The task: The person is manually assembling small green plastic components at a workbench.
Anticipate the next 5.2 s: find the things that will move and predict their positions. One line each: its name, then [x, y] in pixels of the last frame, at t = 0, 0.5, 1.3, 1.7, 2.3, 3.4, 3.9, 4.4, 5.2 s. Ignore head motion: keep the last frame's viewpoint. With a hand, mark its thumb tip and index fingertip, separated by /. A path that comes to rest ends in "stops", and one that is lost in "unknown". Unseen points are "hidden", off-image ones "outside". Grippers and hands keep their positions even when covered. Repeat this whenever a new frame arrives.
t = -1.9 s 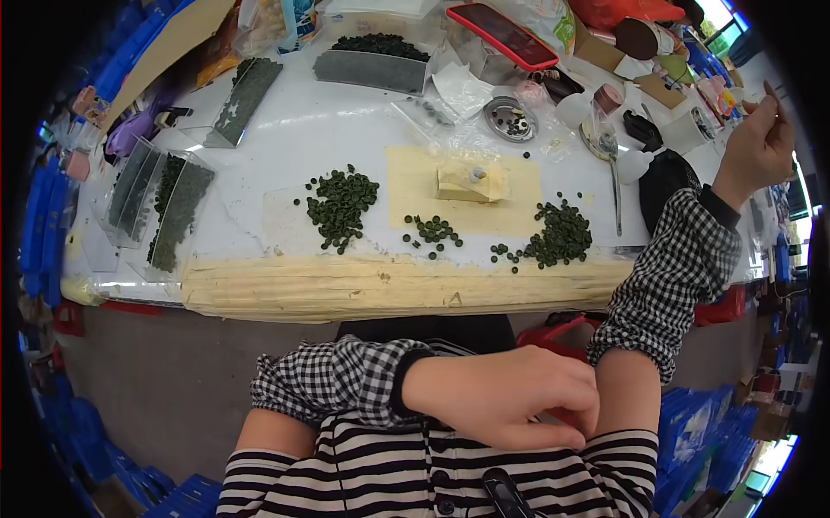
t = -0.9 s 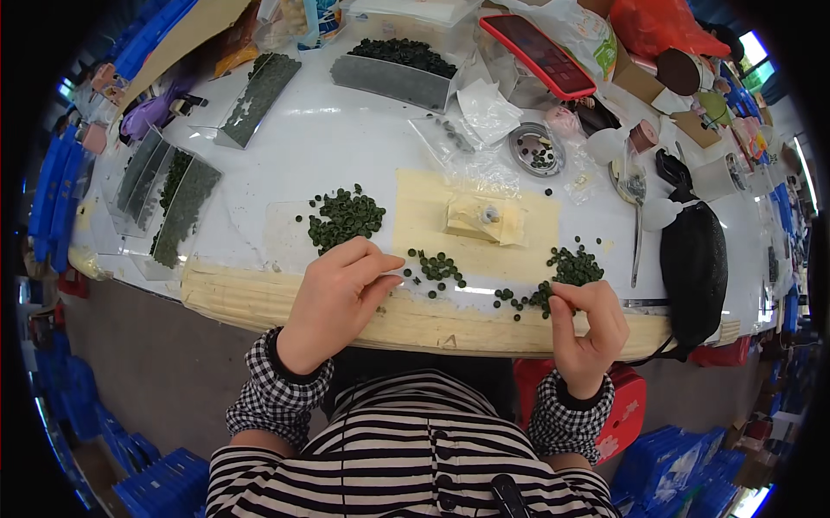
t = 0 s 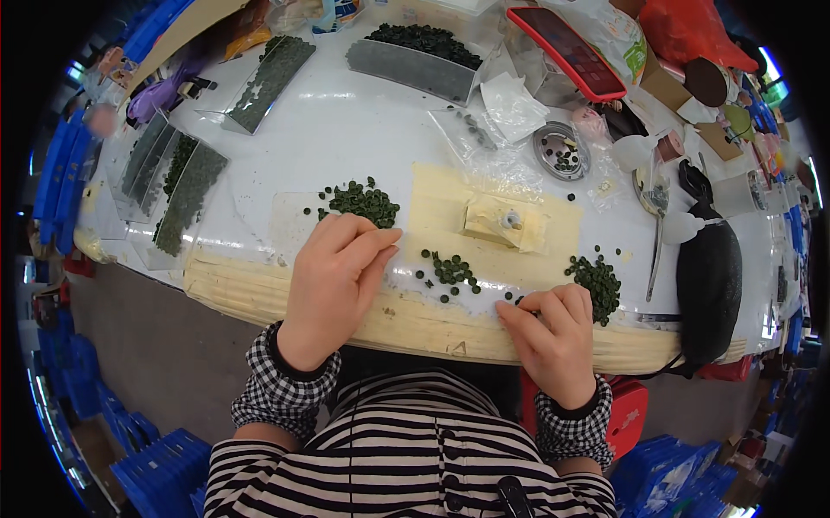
small green plastic cap: hidden hidden [422, 253] [453, 263] [452, 239] [441, 234] stops
left hand: [387, 250]/[390, 235] [378, 234]/[377, 223] [395, 248]/[426, 231] [430, 264]/[458, 244] [435, 240]/[456, 219] [428, 238]/[445, 220] [427, 237]/[444, 220] unknown
right hand: [512, 321]/[509, 311] [515, 319]/[518, 306] [523, 287]/[532, 273] [494, 288]/[504, 274] [648, 99]/[638, 86] [610, 51]/[588, 35] [601, 45]/[583, 35] [595, 43]/[577, 33] [609, 45]/[590, 30]

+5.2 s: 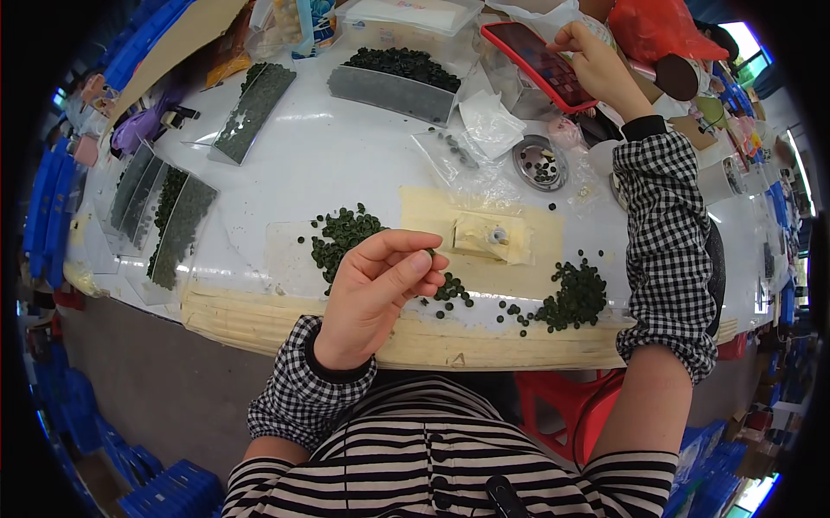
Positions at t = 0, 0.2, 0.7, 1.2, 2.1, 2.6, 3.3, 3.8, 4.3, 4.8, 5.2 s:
thin glue applicator needle: [498, 234] [498, 234] [498, 234] [498, 234] [498, 234] [498, 234] [497, 234] [505, 264] [501, 262] [508, 229] [510, 235]
small green plastic cap: [429, 254] [429, 254] [428, 255] [430, 257] [432, 279] [435, 275] [456, 258] [467, 272] [462, 269] [457, 266] [442, 271]
right hand: [579, 52]/[561, 39] [580, 52]/[562, 40] [591, 55]/[573, 40] [673, 189]/[665, 167] [539, 309]/[543, 303] [530, 313]/[534, 307] [512, 248]/[516, 235] [535, 244]/[523, 242] [531, 242]/[520, 243] [515, 229]/[526, 222] [533, 299]/[534, 291]

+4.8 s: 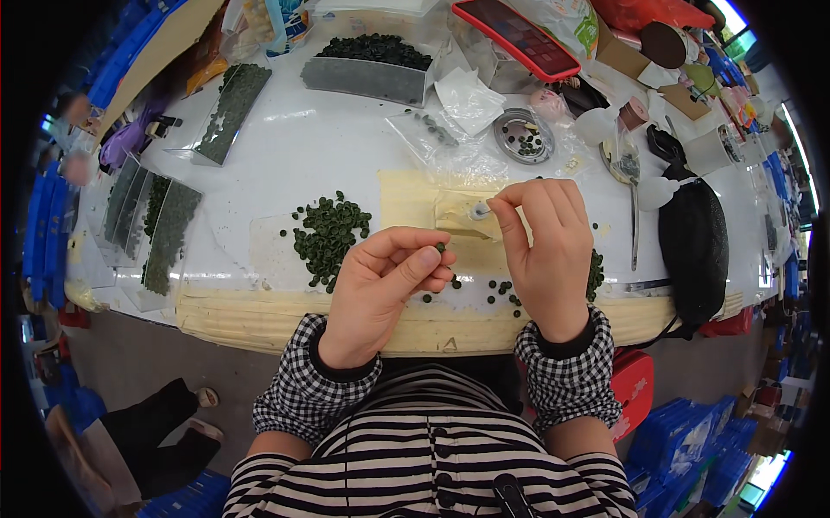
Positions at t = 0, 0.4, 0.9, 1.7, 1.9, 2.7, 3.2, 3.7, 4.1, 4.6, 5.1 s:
small green plastic cap: [440, 247] [424, 253] [445, 268] [463, 279] [462, 277] [459, 273] [461, 277] stops
small green plastic disc: hidden hidden [504, 284] [471, 276] [468, 276] [463, 273] [464, 277] stops
left hand: [424, 252]/[440, 235] [411, 260]/[425, 240] [430, 273]/[447, 255] [447, 282]/[462, 268] [446, 281]/[461, 267] [447, 285]/[453, 263] [449, 289]/[458, 267] [450, 290]/[453, 268] [449, 291]/[455, 270] stops
right hand: [498, 205]/[509, 196] [525, 278]/[525, 269] [511, 291]/[515, 281] [470, 289]/[477, 273] [469, 287]/[476, 274] [471, 300]/[466, 272] stops

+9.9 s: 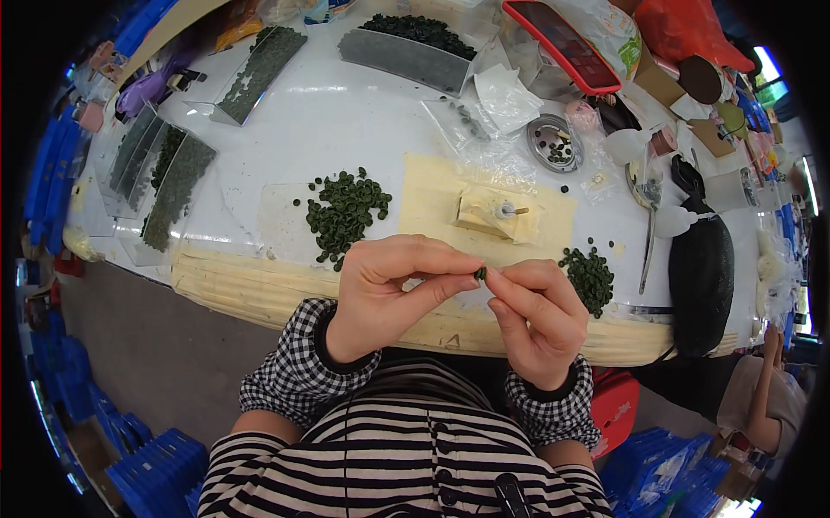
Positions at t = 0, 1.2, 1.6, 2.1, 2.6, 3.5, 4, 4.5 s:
small green plastic cap: [479, 275] [479, 276] [479, 278] [481, 277] [481, 277] [460, 297] [448, 307] hidden
small green plastic disc: [482, 273] [483, 276] [483, 278] [485, 277] [485, 277] [461, 296] [448, 306] hidden
left hand: [463, 285]/[477, 264] [459, 281]/[473, 265] [457, 282]/[472, 272] [460, 282]/[474, 267] [460, 284]/[473, 267] [429, 313]/[450, 300] [397, 286]/[415, 270] [448, 308]/[436, 298]
right hand: [485, 300]/[489, 270] [483, 300]/[486, 271] [485, 302]/[484, 276] [487, 300]/[491, 273] [487, 301]/[490, 272] outside outside [604, 513]/[588, 453]

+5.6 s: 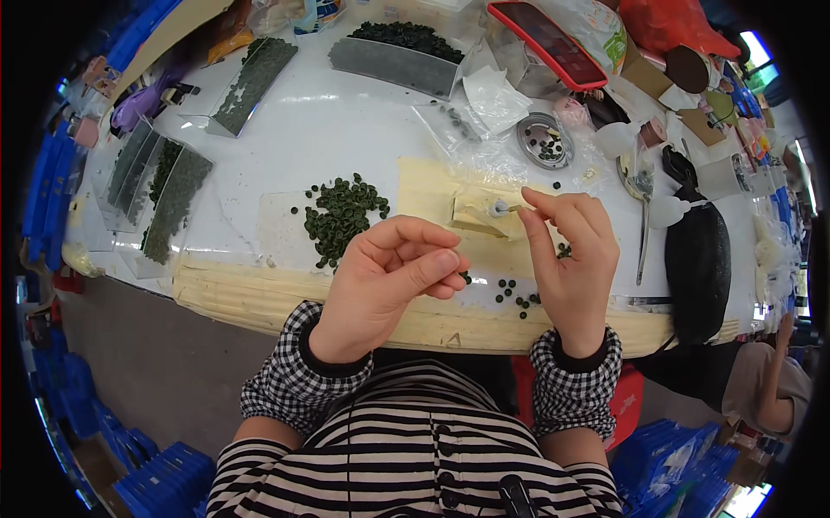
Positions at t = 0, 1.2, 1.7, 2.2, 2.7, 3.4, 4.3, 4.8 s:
thin glue applicator needle: [512, 208] [499, 237] [530, 210] [497, 200] stops
small green plastic cap: hidden [462, 251] [458, 250] [451, 246] [447, 252] [475, 273] [473, 277] [472, 282]
left hand: [437, 255]/[454, 237] [447, 254]/[464, 233] [441, 254]/[457, 236] [434, 252]/[450, 233] [434, 258]/[447, 238] [458, 278]/[471, 263] [458, 286]/[465, 264] [460, 290]/[468, 272]
right hand: [529, 214]/[531, 197] [516, 236]/[511, 225] [543, 209]/[548, 207] [548, 259]/[552, 243] [527, 289]/[529, 279] [483, 281]/[489, 268] [482, 299]/[481, 272] [481, 302]/[477, 279]

